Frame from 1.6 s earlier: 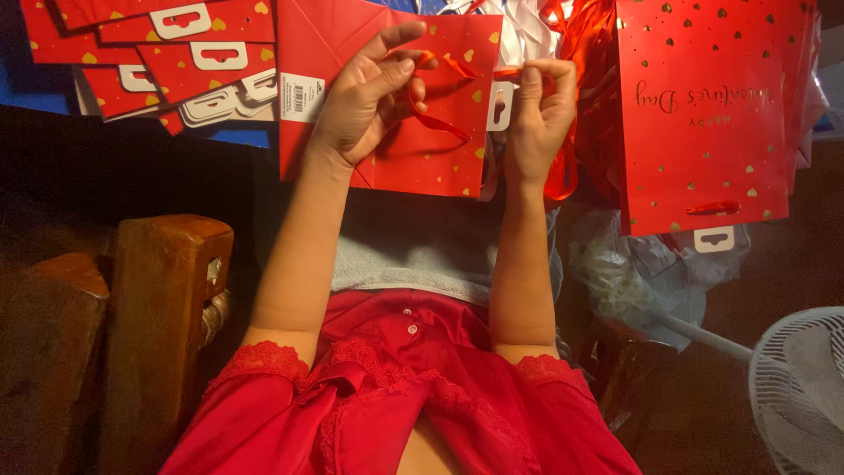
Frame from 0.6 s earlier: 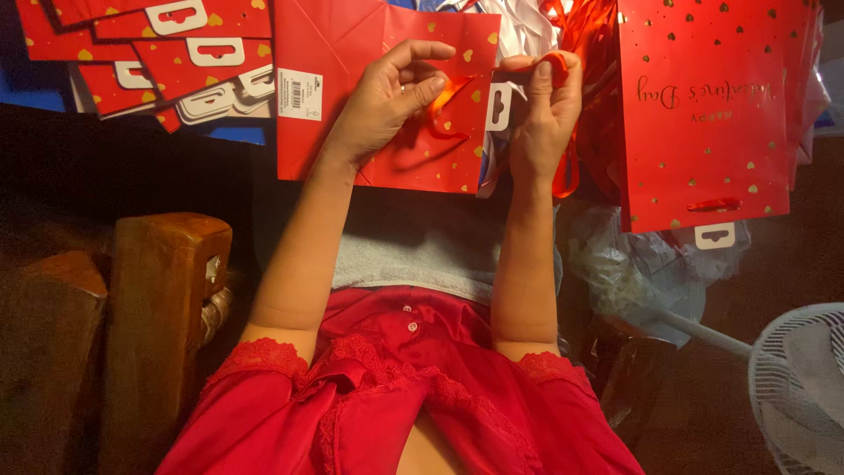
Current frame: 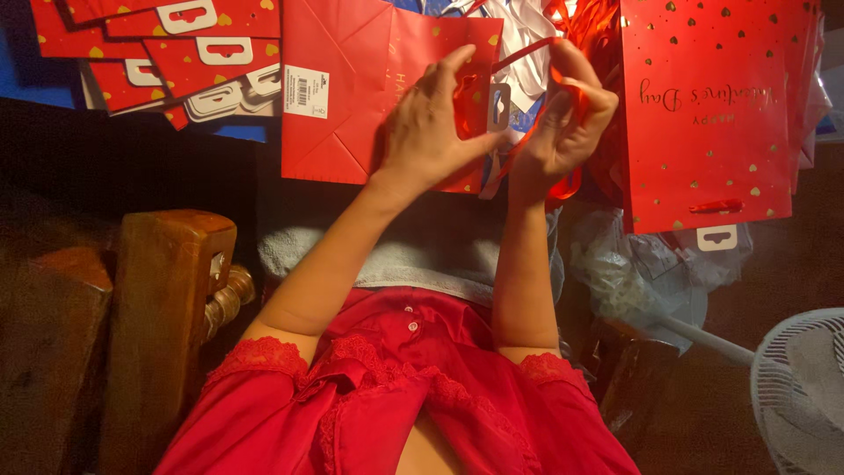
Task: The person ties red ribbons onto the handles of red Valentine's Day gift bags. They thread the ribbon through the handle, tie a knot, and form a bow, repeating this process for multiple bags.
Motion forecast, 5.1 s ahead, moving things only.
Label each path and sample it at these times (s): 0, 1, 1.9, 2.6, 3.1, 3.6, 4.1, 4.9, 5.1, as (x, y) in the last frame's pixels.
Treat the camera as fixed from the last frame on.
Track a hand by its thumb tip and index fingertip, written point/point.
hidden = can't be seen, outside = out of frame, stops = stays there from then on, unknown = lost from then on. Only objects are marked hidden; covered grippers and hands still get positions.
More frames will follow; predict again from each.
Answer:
red Valentine's Day gift bag: (389, 98) (400, 68) (391, 46) (367, 64) (364, 61) (367, 61) stops
red satin ribbon: hidden hidden hidden (515, 154) (520, 149) (546, 183) (549, 185) (436, 93) (435, 92)
left hand: (511, 137)/(463, 42) (427, 126)/(435, 93) (470, 139)/(471, 128) (478, 136)/(468, 59) (443, 119)/(444, 70) (438, 128)/(445, 78) (445, 136)/(446, 99) (410, 64)/(408, 66) (430, 81)/(424, 57)
right hand: (565, 89)/(565, 81) (447, 176)/(440, 146) (493, 134)/(513, 98) (504, 182)/(501, 167) (515, 163)/(518, 160) (461, 112)/(464, 106) (458, 116)/(465, 111) stops

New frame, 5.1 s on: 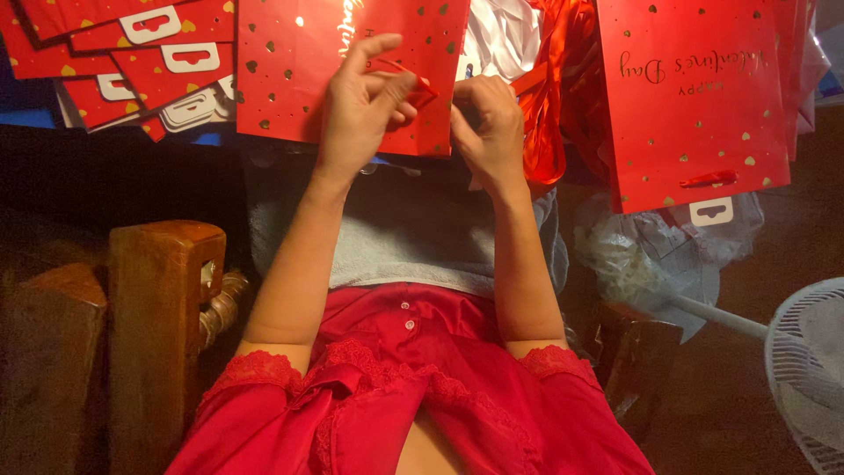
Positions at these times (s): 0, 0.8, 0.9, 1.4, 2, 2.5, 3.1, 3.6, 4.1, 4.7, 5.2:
red satin ribbon: (415, 83) (389, 62) (395, 67) (369, 50) (369, 71) (357, 64) (346, 54) (343, 64) (311, 61) (318, 115) (418, 97)
left hand: (409, 73)/(401, 48) (421, 81)/(420, 67) (426, 90)/(422, 80) (414, 74)/(413, 69) (430, 89)/(423, 83) (397, 62)/(400, 70) (343, 35)/(363, 39) (305, 36)/(315, 16) (183, 18)/outside outside/(232, 45) (439, 31)/(427, 74)
right hand: (447, 106)/(453, 98) (451, 107)/(455, 99) (450, 108)/(456, 101) (451, 108)/(457, 98) (450, 108)/(454, 99) (452, 102)/(457, 98) (449, 100)/(454, 97) (448, 100)/(452, 94) (451, 100)/(454, 96) (453, 101)/(458, 71) (453, 108)/(459, 57)

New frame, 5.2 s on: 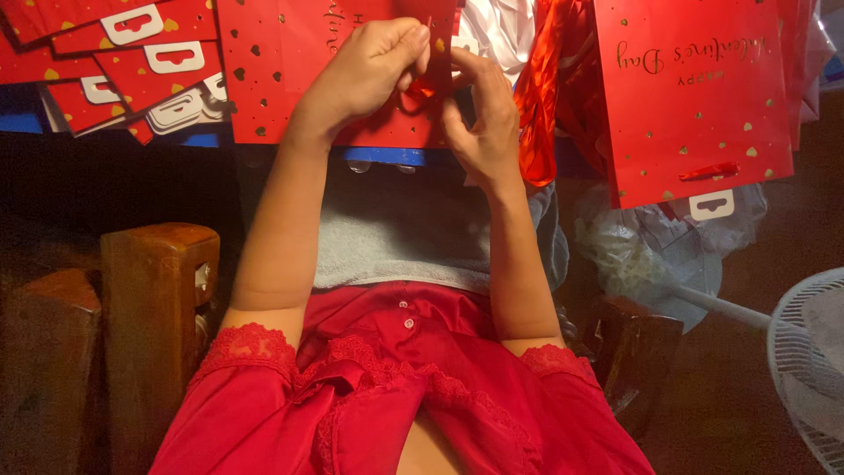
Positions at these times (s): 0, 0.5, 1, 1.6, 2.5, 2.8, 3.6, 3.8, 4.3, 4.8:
red satin ribbon: (411, 92) (398, 91) (403, 92) (400, 96) (400, 93) (399, 94) (388, 99) (390, 85) (394, 72) (387, 57)
left hand: (431, 24)/(421, 68) (433, 4)/(420, 53) (439, 2)/(424, 21) outside/(427, 9) outside/(424, 15) outside/(428, 8) outside/(447, 23) outside/(433, 26) outside unknown
right hand: (448, 102)/(452, 50) (446, 108)/(446, 58) (446, 91)/(441, 60) (438, 26)/outside (440, 28)/outside (439, 29)/(434, 1) (442, 28)/(439, 5) (460, 6)/(457, 7) (470, 12)/outside (463, 9)/(464, 9)

